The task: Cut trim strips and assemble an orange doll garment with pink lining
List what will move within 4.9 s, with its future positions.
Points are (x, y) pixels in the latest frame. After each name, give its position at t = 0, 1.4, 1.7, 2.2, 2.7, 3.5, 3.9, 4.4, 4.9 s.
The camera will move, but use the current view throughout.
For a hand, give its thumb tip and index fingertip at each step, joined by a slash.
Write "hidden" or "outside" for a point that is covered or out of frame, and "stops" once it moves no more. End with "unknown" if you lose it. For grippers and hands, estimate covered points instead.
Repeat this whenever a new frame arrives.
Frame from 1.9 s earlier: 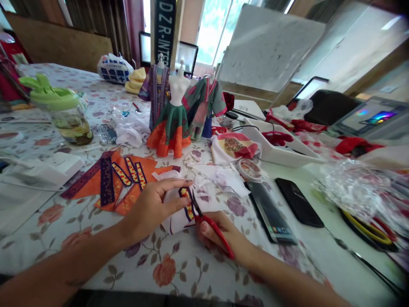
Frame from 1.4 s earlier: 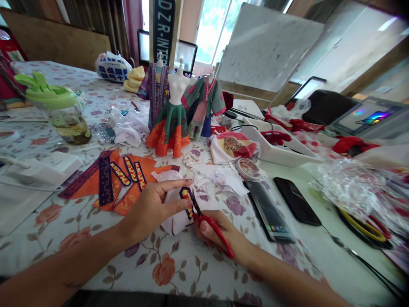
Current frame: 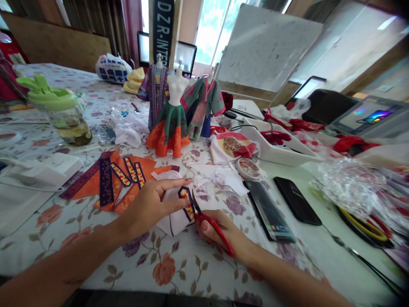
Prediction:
right hand: (200, 223)/(206, 237) (201, 220)/(210, 238) (201, 218)/(209, 236) (200, 217)/(206, 235) (200, 217)/(210, 237) (197, 216)/(207, 234) (200, 217)/(210, 236) (200, 218)/(212, 236) (193, 229)/(210, 237)

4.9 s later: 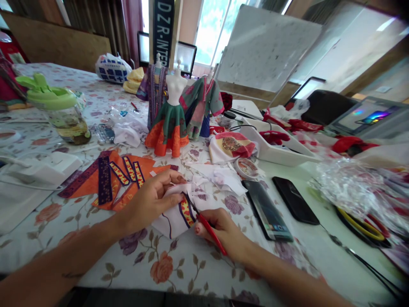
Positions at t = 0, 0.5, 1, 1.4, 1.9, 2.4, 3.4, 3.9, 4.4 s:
red-handled scissors: (201, 218) (201, 219) (202, 218) (202, 217) (201, 217) (201, 216) (210, 202) (190, 202) (191, 203)
white fabric with purple-yellow trim strip: (178, 212) (178, 216) (178, 215) (178, 216) (178, 215) (177, 216) (185, 193) (157, 184) (158, 193)
left hand: (184, 193)/(186, 183) (186, 201)/(191, 189) (188, 202)/(191, 188) (188, 203)/(192, 188) (187, 203)/(192, 185) (187, 203)/(192, 184) (180, 185)/(179, 181) (167, 167)/(163, 159) (171, 171)/(170, 166)
right hand: (190, 227)/(208, 235) (195, 226)/(211, 237) (196, 224)/(212, 236) (197, 224)/(211, 237) (197, 222)/(210, 238) (197, 223)/(208, 236) (201, 201)/(213, 216) (176, 202)/(195, 218) (183, 204)/(201, 217)

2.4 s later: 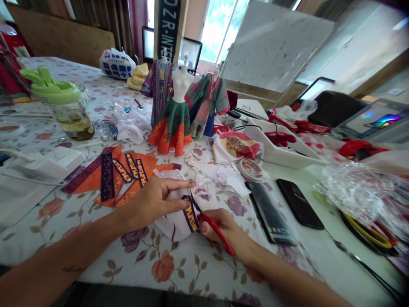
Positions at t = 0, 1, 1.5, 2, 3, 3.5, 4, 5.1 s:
red-handled scissors: (204, 217) (214, 203) (194, 203) (194, 203) (195, 206) (196, 206) (194, 208) (193, 210)
white fabric with purple-yellow trim strip: (180, 216) (189, 193) (160, 183) (161, 192) (161, 197) (160, 198) stops
left hand: (191, 204)/(195, 184) (183, 185)/(182, 180) (171, 166)/(167, 158) (175, 170)/(173, 165) (180, 179)/(180, 173) (175, 175)/(183, 176) (178, 176)/(180, 169) (178, 179)/(180, 169)
right hand: (200, 225)/(211, 237) (205, 202)/(216, 218) (179, 202)/(198, 219) (185, 204)/(203, 217) (182, 209)/(199, 220) (183, 207)/(200, 223) (183, 213)/(197, 228) (183, 217)/(198, 231)

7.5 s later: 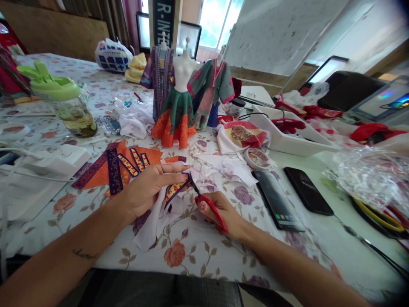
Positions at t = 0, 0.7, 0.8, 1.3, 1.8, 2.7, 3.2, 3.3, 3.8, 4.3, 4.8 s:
red-handled scissors: (202, 198) (202, 197) (202, 197) (202, 197) (202, 197) (202, 196) (202, 196) (202, 196) (202, 196) (207, 191) (212, 188)
white fabric with purple-yellow trim strip: (167, 197) (167, 197) (168, 197) (169, 198) (168, 197) (169, 197) (169, 197) (168, 197) (168, 197) (171, 197) (169, 176)
left hand: (189, 178)/(193, 168) (189, 179)/(193, 169) (189, 179)/(193, 168) (189, 180)/(194, 170) (190, 180)/(195, 168) (192, 178)/(195, 169) (190, 179)/(197, 170) (191, 179)/(196, 170) (191, 179)/(196, 168) (188, 179)/(189, 162) (169, 159)/(165, 143)
right hand: (198, 201)/(211, 217) (196, 200)/(209, 216) (196, 200)/(209, 216) (198, 200)/(211, 215) (198, 199)/(212, 215) (197, 198)/(212, 215) (198, 198)/(212, 215) (199, 198)/(211, 215) (199, 198)/(212, 216) (197, 193)/(212, 208) (199, 188)/(221, 201)

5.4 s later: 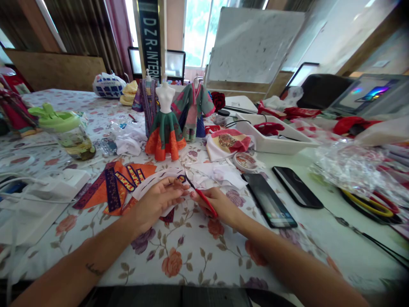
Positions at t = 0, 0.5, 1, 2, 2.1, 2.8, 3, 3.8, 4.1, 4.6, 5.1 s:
red-handled scissors: (199, 194) (197, 193) (197, 196) (191, 203) (191, 203) (192, 204) stops
left hand: (186, 191)/(184, 185) (178, 187)/(179, 175) (169, 179)/(166, 170) (175, 180)/(175, 171) (176, 180)/(174, 171) (177, 182)/(178, 174) (177, 184)/(178, 174) (179, 189)/(180, 176) stops
right hand: (189, 194)/(206, 210) (186, 196)/(203, 213) (187, 198)/(200, 222) (181, 209)/(199, 219) (181, 210)/(199, 220) (186, 206)/(198, 229) (187, 206)/(198, 228) (187, 209)/(201, 228) stops

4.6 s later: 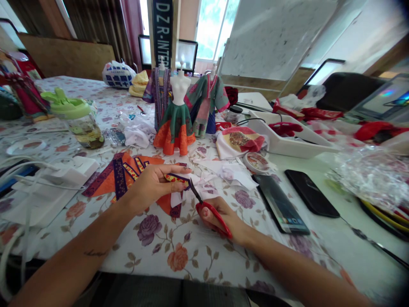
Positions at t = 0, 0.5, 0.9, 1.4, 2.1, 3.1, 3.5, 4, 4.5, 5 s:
white fabric with purple-yellow trim strip: (174, 179) (174, 179) (174, 179) (176, 180) (175, 180) (180, 182) stops
right hand: (200, 209)/(211, 225) (201, 209)/(212, 225) (201, 210)/(210, 224) (204, 210)/(212, 225) (203, 209)/(211, 226) (202, 205)/(210, 223) (202, 202)/(209, 219) (203, 200)/(211, 218) (202, 199)/(214, 217) (203, 202)/(216, 217)

